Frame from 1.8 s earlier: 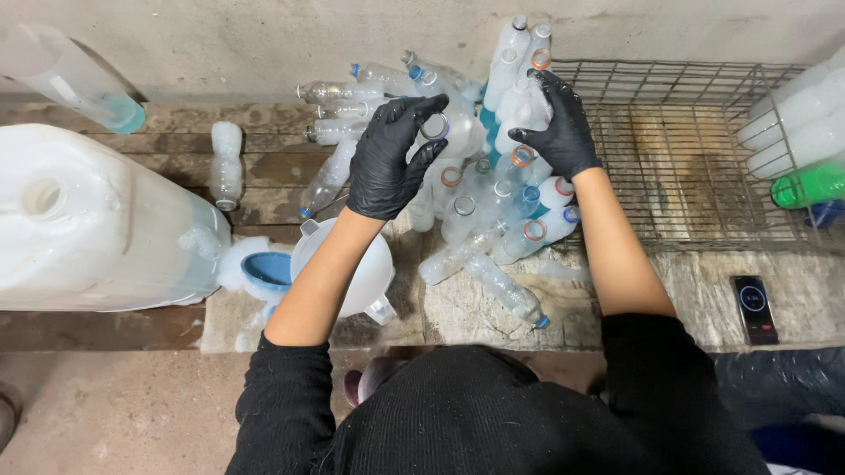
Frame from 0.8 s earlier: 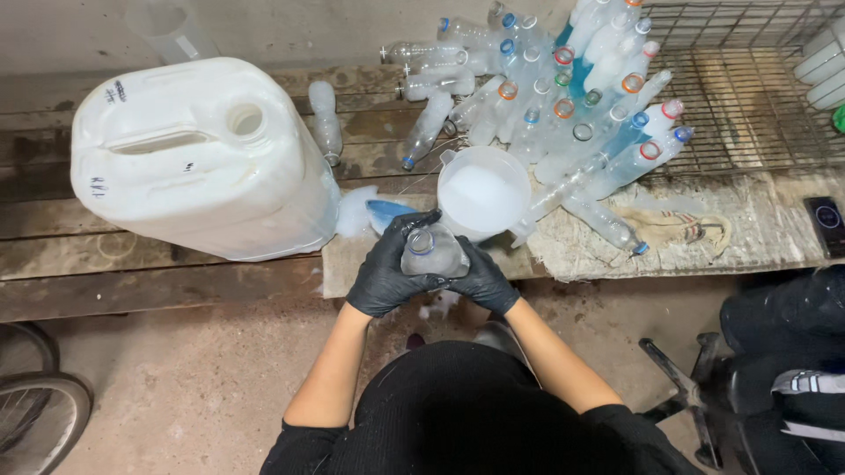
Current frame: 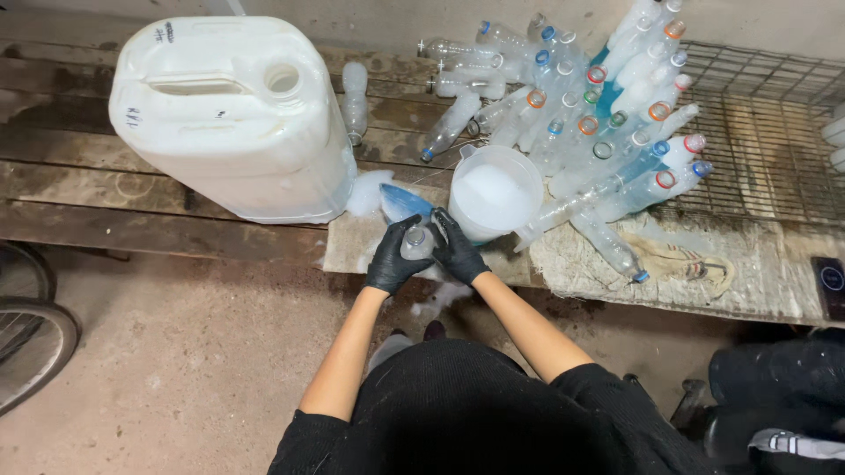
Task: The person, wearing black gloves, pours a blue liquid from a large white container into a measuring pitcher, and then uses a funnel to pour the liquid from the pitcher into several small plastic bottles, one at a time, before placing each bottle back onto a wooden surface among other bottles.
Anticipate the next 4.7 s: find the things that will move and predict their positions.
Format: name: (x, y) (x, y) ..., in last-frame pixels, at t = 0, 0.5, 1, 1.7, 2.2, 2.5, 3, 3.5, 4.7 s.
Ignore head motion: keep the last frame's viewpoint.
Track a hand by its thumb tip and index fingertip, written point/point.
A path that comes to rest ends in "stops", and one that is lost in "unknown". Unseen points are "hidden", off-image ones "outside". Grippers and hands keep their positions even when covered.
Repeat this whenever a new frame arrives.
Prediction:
clear plastic bottle with dark neck ring: (419, 244) (403, 249) (413, 234) (425, 225) (401, 246) stops
blue plastic funnel: (404, 205) (406, 200) (439, 141) (445, 175) (437, 176) (427, 177) (421, 177) (418, 180) (424, 190)
translucent measuring pitcher: (495, 194) (495, 194) (495, 194) (495, 194) (495, 194) (495, 194) (495, 194) (504, 187) (559, 154)
left hand: (435, 259)/(418, 214) (424, 267)/(411, 220) (434, 253)/(426, 204) (448, 237)/(432, 195) (402, 216)/(375, 138) (410, 230)/(404, 156) (407, 222)/(390, 184) (410, 227)/(390, 186) (413, 236)/(391, 202)
right hand: (429, 246)/(432, 209) (417, 213)/(427, 199) (448, 190)/(453, 174) (464, 217)/(466, 206) (464, 215)/(457, 206) (455, 217)/(450, 206) (529, 203)/(575, 184) (517, 210)/(525, 211) (645, 126)/(653, 116)

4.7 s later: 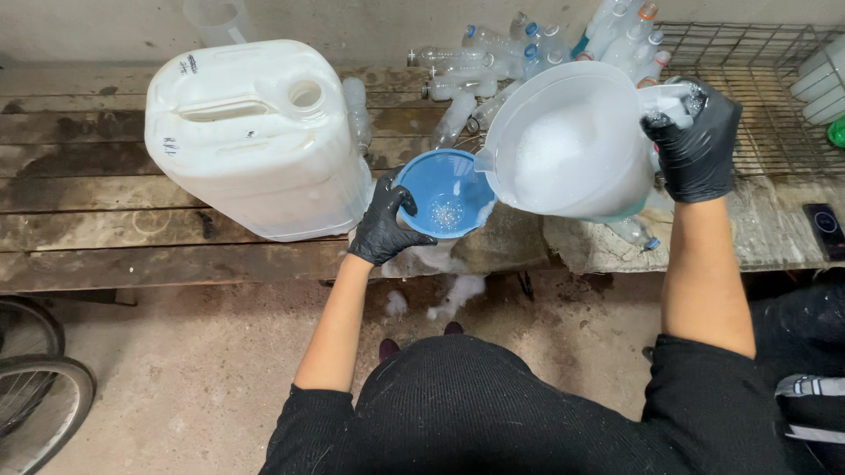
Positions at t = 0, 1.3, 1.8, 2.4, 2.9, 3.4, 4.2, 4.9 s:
translucent measuring pitcher: (570, 142) (572, 150) (573, 148) (572, 147) (572, 146) (573, 148) (561, 160) (514, 177)
right hand: (645, 107)/(647, 98) (597, 110)/(652, 100) (596, 111)/(651, 100) (593, 112)/(640, 93) (594, 112)/(642, 97) (596, 113)/(646, 105) (632, 129)/(632, 140) (526, 193)/(530, 203)

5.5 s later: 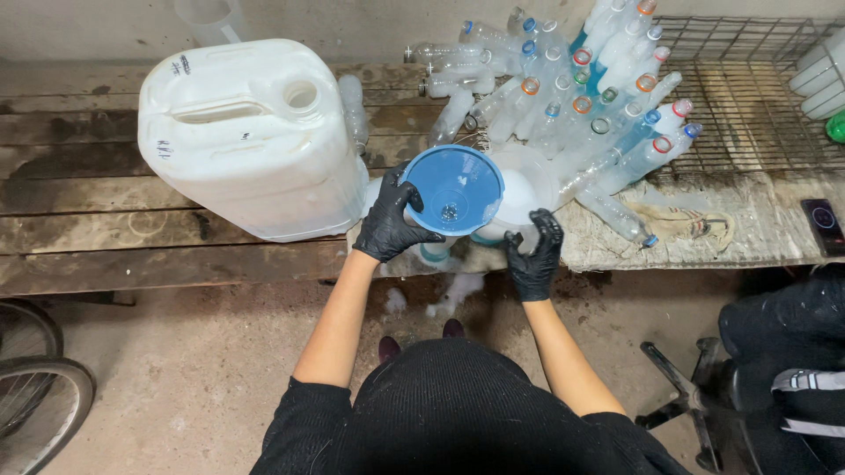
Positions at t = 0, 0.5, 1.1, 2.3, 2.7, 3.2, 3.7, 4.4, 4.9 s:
clear plastic bottle with dark neck ring: (436, 249) (435, 253) (444, 245) (584, 299) (660, 290) (723, 207) (751, 126) (737, 44) (649, 71)
blue plastic funnel: (452, 190) (449, 192) (411, 208) (416, 212) stops
clear plastic bottle with orange neck ring: (623, 110) (623, 110) (623, 110) (623, 110) (623, 110) (623, 110) (627, 90) (686, 28) (677, 64)
left hand: (449, 236)/(420, 205) (447, 239)/(414, 208) (419, 218)/(395, 213) (563, 250)/(567, 212) (646, 230)/(656, 212) (677, 119)/(687, 86) (645, 103)/(650, 75) (674, 35)/outside (671, 71)/(687, 30)
right hand: (513, 228)/(535, 214) (437, 232)/(453, 210) (442, 245)/(454, 222) (574, 295)/(603, 285) (645, 284)/(674, 274) (717, 200)/(748, 185) (752, 124)/(796, 102) (757, 17)/outside (656, 50)/(674, 30)

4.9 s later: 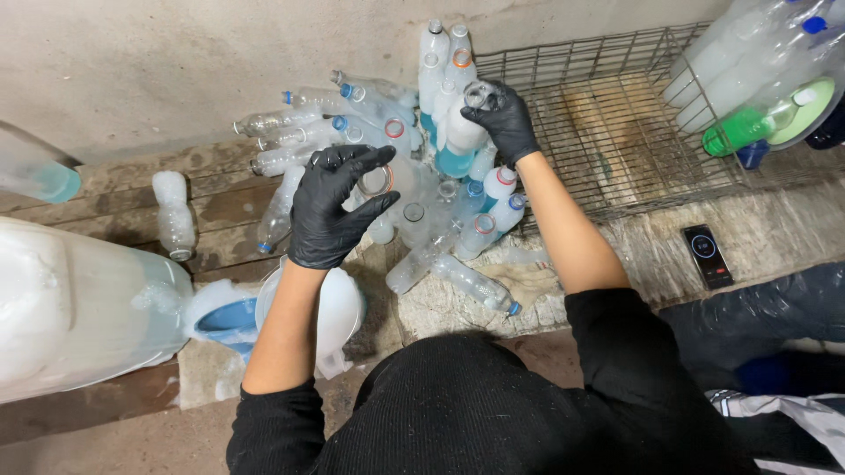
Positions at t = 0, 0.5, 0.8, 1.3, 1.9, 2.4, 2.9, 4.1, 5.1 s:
clear plastic bottle with dark neck ring: (465, 131) (455, 149) stops
blue plastic funnel: (230, 325) (230, 325) (230, 325) (230, 325) (230, 325) (230, 325) (230, 325) (183, 257) (174, 322)
clear plastic bottle with orange neck ring: (391, 187) (384, 199) (381, 199) (382, 227) (405, 319) (364, 408) (267, 399) (220, 358) (248, 341)
left hand: (394, 191)/(386, 151) (393, 203)/(381, 162) (389, 202)/(377, 163) (395, 227)/(385, 188) (417, 339)/(404, 301) (375, 443)/(360, 396) (267, 446)/(252, 383) (244, 359)/(225, 316) (271, 330)/(258, 291)
right hand: (461, 111)/(474, 87) (455, 150)/(466, 126) (454, 149)/(464, 125) (458, 166)/(476, 134) (426, 324)/(432, 260) (368, 395)/(377, 346) (287, 403)/(299, 350) (218, 286)/(214, 272) (229, 345)/(219, 337)

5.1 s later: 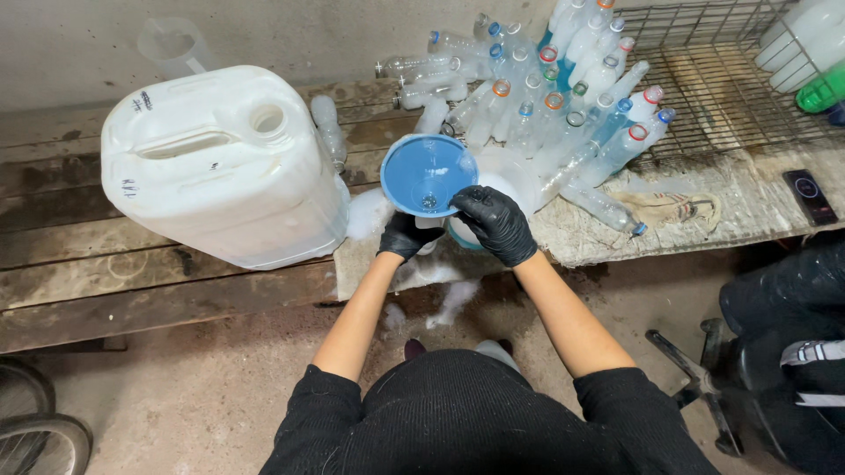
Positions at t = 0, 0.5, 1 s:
left hand: (446, 228)/(424, 200) (429, 225)/(381, 160) (428, 225)/(401, 173)
right hand: (458, 208)/(455, 198) (455, 214)/(450, 205) (502, 208)/(539, 168)

